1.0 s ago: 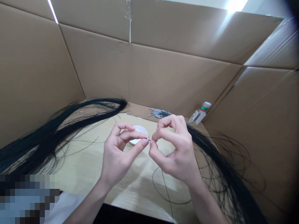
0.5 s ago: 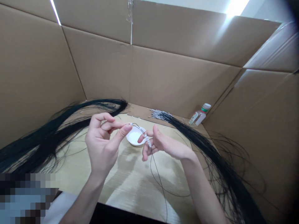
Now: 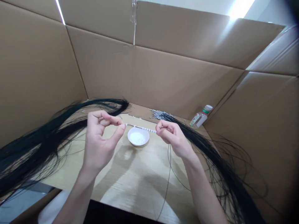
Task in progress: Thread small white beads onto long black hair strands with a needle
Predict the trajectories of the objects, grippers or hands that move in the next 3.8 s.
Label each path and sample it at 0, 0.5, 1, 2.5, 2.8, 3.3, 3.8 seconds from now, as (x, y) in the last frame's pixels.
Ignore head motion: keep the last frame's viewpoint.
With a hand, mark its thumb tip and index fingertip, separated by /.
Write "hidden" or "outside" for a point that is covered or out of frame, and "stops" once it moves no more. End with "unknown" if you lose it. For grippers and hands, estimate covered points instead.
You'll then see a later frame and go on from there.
black hair strands with white beads: (149, 130) (140, 133) (139, 133) (146, 147) (141, 152) (144, 154) (159, 160)
left hand: (124, 125)/(110, 120) (121, 126)/(127, 129) (126, 129)/(125, 121) (138, 150)/(137, 150) (148, 159)/(155, 142) (149, 174)/(162, 155) (151, 139)/(158, 144)
right hand: (157, 132)/(159, 135) (147, 135)/(151, 143) (146, 138)/(150, 145) (151, 141)/(154, 145) (148, 145)/(151, 149) (148, 142)/(151, 145) (147, 141)/(149, 145)

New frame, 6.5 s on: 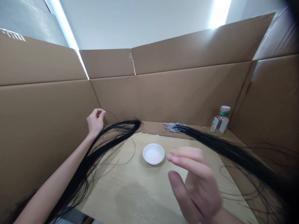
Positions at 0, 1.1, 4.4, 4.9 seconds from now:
single black hair strand: (111, 114) (183, 112) (173, 165) (176, 159)
left hand: (106, 111)/(105, 111) (102, 138)/(102, 138) (97, 137)/(96, 134) unknown
right hand: (170, 176)/(174, 164) (221, 98)/(223, 102) (168, 137)/(168, 114) (170, 139)/(171, 116)

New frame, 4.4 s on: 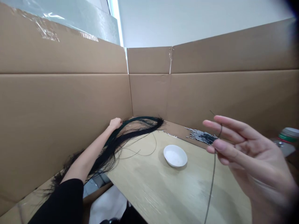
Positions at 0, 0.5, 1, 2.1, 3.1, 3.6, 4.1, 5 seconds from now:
single black hair strand: (214, 171) (216, 167) (224, 175) (199, 188) (197, 209) (196, 217) (189, 222) (201, 213)
single black hair strand: hidden hidden hidden (158, 159) (182, 181) (182, 208) (175, 211) (180, 202)
right hand: (213, 142)/(215, 118) (213, 145)/(216, 121) (219, 146)/(223, 120) (195, 140)/(187, 131) (267, 140)/(294, 149) (230, 136)/(240, 141) (197, 155)/(198, 171) (194, 174)/(191, 174)

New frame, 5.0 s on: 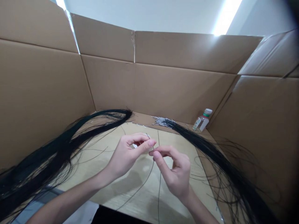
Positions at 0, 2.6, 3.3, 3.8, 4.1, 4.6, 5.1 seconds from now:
single black hair strand: (160, 184) (164, 153) (187, 165) (207, 172) (193, 163) (170, 156) (172, 164)
single black hair strand: (144, 182) (160, 152) (186, 165) (206, 172) (193, 163) (169, 156) (170, 164)
left hand: (155, 141)/(155, 150) (159, 110)/(162, 112) (128, 140)/(128, 136) (115, 129)/(114, 128) (159, 108)/(160, 111) (159, 113)/(160, 115) (156, 114)/(151, 109)
right hand: (156, 154)/(153, 155) (179, 111)/(178, 108) (186, 110)/(180, 116) (204, 108)/(194, 116) (180, 111)/(174, 121) (162, 119)/(159, 128) (161, 124)/(158, 127)

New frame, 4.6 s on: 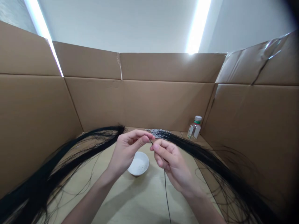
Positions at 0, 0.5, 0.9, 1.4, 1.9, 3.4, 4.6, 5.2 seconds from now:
single black hair strand: (166, 190) (170, 199) (176, 204) (167, 196) (165, 191) (172, 196) (176, 208) (176, 209)
single black hair strand: (166, 190) (168, 199) (174, 205) (167, 196) (165, 191) (172, 196) (176, 208) (176, 209)
left hand: (149, 136)/(151, 136) (146, 136)/(141, 129) (147, 137)/(143, 129) (147, 138)/(138, 128) (145, 138)/(137, 130) (148, 146)/(146, 149) (155, 149)/(156, 152) (155, 147)/(156, 151)
right hand: (152, 142)/(151, 152) (153, 147)/(150, 150) (154, 149)/(150, 147) (155, 143)/(152, 144) (152, 141)/(152, 148) (158, 145)/(156, 148) (162, 155)/(158, 160) (162, 155)/(159, 161)

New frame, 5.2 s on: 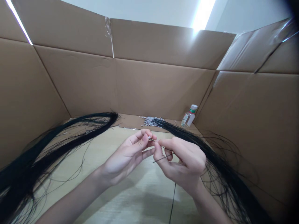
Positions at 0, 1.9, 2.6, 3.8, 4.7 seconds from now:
single black hair strand: (174, 198) hidden (175, 216) (174, 214) (170, 208)
single black hair strand: (174, 198) hidden (175, 216) (174, 214) (169, 208)
left hand: (152, 135)/(153, 139) (151, 140)/(151, 143) (151, 141)/(152, 144) (150, 142)/(151, 142) (148, 136)/(151, 138)

